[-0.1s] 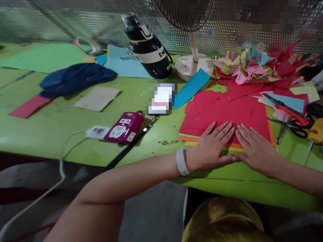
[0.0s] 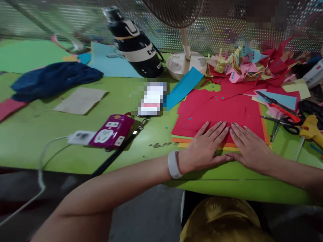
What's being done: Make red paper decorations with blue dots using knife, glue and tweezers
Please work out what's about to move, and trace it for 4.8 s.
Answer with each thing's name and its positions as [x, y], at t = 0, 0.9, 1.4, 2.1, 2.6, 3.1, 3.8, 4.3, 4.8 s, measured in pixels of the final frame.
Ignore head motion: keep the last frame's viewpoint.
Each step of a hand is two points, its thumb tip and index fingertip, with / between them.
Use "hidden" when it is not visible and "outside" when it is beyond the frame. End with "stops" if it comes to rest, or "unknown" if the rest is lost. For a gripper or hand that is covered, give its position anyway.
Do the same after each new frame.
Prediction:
folded red paper sheet: [227, 128] [229, 132] [219, 134] [227, 134] [219, 132] [229, 134] [232, 132] [230, 130] [223, 133]
left hand: [232, 160]/[231, 129] [206, 160]/[213, 130] [209, 147]/[209, 129] [217, 129]/[211, 132] [195, 128]/[186, 131] [239, 161]/[236, 127] [235, 157]/[237, 129] [234, 157]/[232, 128] [211, 154]/[208, 126]
right hand: [227, 155]/[228, 130] [244, 158]/[242, 131] [234, 133]/[233, 129] [234, 133]/[238, 132] [238, 131]/[242, 132] [238, 132]/[242, 132] [238, 136]/[240, 124] [229, 152]/[230, 126] [238, 152]/[237, 124]

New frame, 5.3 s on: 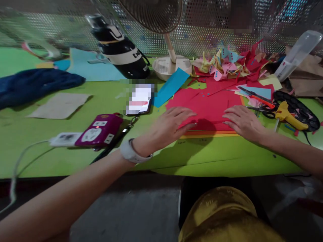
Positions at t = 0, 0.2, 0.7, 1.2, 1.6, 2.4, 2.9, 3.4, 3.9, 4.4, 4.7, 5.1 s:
folded red paper sheet: [210, 124] [212, 123] [212, 121] [214, 120] [215, 121] [212, 121] [206, 122] [214, 122] stops
left hand: [194, 125]/[197, 116] [202, 124]/[204, 123] [205, 119]/[203, 122] [206, 124]/[212, 117] [217, 139]/[214, 117] [213, 138]/[211, 114] [197, 132]/[191, 109] [220, 142]/[210, 118] [220, 141]/[211, 119] [220, 143]/[212, 118] stops
right hand: [225, 122]/[219, 118] [223, 122]/[218, 125] [222, 120]/[221, 123] [220, 119]/[220, 120] [221, 117]/[221, 119] [216, 138]/[214, 120] [217, 138]/[213, 119] [218, 138]/[214, 119] [216, 138]/[215, 119] [221, 138]/[218, 120] [234, 134]/[232, 118] [222, 120]/[221, 119]

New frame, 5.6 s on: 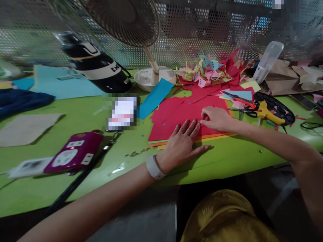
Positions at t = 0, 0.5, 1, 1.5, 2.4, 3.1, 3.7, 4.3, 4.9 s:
folded red paper sheet: [200, 124] [200, 126] [202, 125] [201, 126] [204, 124] [198, 125] [205, 109] [198, 120] [196, 118]
left hand: [210, 148]/[200, 123] [209, 147]/[199, 124] [208, 146]/[199, 123] [208, 147]/[198, 124] [208, 129]/[196, 132] [178, 116]/[164, 123] [206, 99]/[201, 108] [201, 114]/[201, 114] [199, 109]/[198, 109]
right hand: [201, 121]/[202, 120] [201, 128]/[206, 126] [225, 121]/[231, 118] [202, 129]/[214, 125] [203, 127]/[214, 123] [207, 123]/[209, 119] [206, 110]/[210, 113] [208, 126]/[196, 128] [208, 129]/[196, 128]

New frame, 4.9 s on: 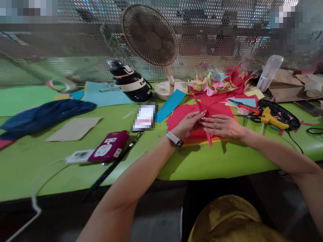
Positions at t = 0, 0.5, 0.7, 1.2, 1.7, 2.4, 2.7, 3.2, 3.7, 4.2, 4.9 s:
folded red paper sheet: [204, 122] [207, 117] [208, 118] [211, 127] [207, 121] [210, 117] [213, 117] [210, 117] [210, 118] [211, 116] [212, 113]
left hand: [207, 114]/[206, 115] [209, 116]/[210, 118] [212, 119]/[214, 120] [210, 116]/[210, 118] [209, 115]/[208, 118] [211, 118]/[213, 116] [214, 120]/[214, 118] [211, 117]/[213, 119] [211, 117]/[213, 119] [206, 113]/[208, 113] [206, 113]/[207, 112]
right hand: [214, 132]/[203, 131] [210, 125]/[205, 119] [211, 123]/[206, 115] [213, 129]/[207, 129] [213, 129]/[207, 132] [210, 121]/[212, 119] [211, 122]/[211, 120] [211, 118]/[212, 118] [211, 118]/[212, 119] [215, 112]/[217, 107] [214, 112]/[215, 112]

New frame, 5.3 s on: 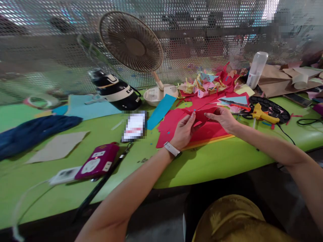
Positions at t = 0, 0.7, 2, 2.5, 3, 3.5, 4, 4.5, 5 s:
left hand: [196, 114]/[198, 114] [195, 114]/[197, 114] [205, 120]/[204, 117] [205, 120]/[205, 117] [202, 118]/[204, 119] stops
right hand: [204, 114]/[206, 113] [205, 113]/[207, 113] [205, 115]/[209, 116] [204, 115]/[208, 115] [204, 115]/[208, 116] [205, 116]/[209, 115] [205, 112]/[211, 115] [207, 112]/[211, 113] [208, 109]/[208, 111]

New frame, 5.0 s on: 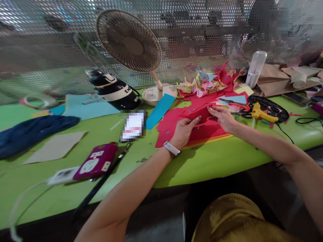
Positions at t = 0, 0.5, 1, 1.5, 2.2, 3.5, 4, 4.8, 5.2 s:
left hand: [202, 117]/[202, 118] [201, 116]/[200, 118] [202, 117]/[201, 117] [203, 117]/[202, 118] [203, 118]/[203, 119] [202, 118]/[201, 118] [202, 118]/[202, 117] [200, 117]/[199, 117] [184, 110]/[194, 117]
right hand: [207, 109]/[207, 111] [213, 100]/[212, 105] [207, 110]/[209, 111] [209, 106]/[211, 107] [210, 105]/[212, 105] [202, 119]/[203, 121] [205, 115]/[205, 115] [206, 108]/[208, 107] [210, 106]/[212, 103]

